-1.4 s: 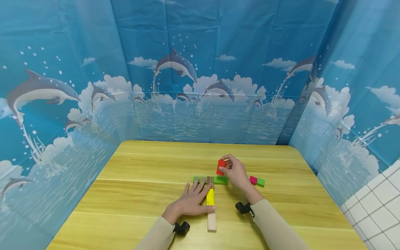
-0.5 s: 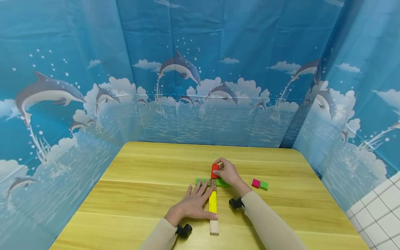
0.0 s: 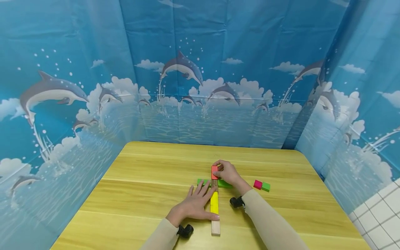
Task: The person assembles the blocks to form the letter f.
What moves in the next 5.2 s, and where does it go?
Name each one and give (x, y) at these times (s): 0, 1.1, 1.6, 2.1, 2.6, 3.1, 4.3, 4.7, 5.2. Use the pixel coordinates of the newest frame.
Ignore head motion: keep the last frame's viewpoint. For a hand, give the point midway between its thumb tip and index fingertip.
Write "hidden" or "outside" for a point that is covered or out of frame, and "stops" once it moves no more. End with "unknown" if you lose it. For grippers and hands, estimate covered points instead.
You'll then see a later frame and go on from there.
right hand: (219, 170) (219, 171) (220, 168) (226, 165) (242, 173) (253, 185) (259, 208) stops

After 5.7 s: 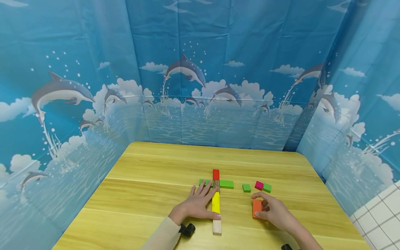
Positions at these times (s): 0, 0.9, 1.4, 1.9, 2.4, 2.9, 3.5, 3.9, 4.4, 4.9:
orange rectangular block: (257, 208) (248, 200) (245, 193) (241, 184) (238, 174) (234, 169) (229, 166) (225, 163) (221, 162) (219, 164)
right hand: (259, 206) (251, 198) (248, 190) (245, 182) (242, 173) (238, 167) (234, 164) (230, 162) (226, 161) (225, 162)

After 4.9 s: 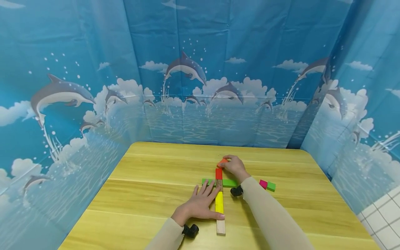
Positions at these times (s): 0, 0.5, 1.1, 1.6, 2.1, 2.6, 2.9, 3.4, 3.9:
right hand: (228, 161) (228, 161) (233, 160) (241, 163) (249, 174) (254, 182) (254, 185) (255, 187) (255, 189)

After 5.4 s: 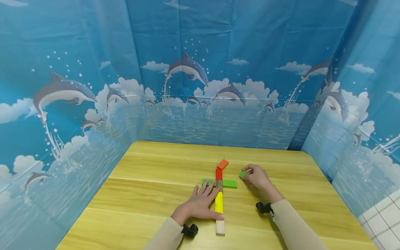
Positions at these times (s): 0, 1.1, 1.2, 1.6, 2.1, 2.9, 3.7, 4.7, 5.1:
small green square block: (243, 174) (236, 163) (234, 162) (233, 160) stops
right hand: (248, 173) (242, 161) (241, 160) (239, 159) (237, 159) (239, 157) (252, 157) (268, 174) (268, 180)

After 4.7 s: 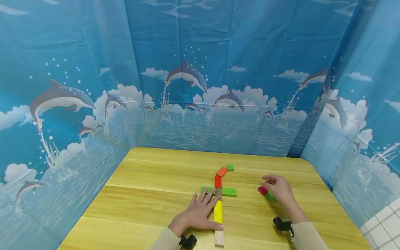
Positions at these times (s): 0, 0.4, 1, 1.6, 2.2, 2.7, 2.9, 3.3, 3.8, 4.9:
small magenta square block: (262, 190) (262, 190) (262, 189) (261, 188) (262, 187) (261, 184) (261, 182) (261, 178) (256, 173) (242, 169)
right hand: (268, 181) (268, 187) (266, 188) (265, 187) (265, 187) (264, 183) (264, 182) (264, 178) (260, 173) (247, 168)

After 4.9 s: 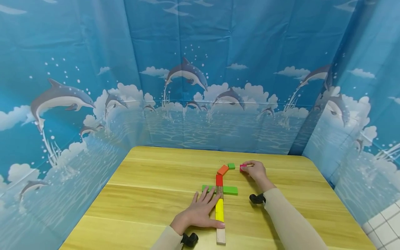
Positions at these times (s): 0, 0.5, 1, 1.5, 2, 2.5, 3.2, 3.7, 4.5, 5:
right hand: (248, 166) (246, 164) (245, 166) (245, 167) (245, 167) (248, 165) (257, 165) (264, 169) (281, 184) (279, 191)

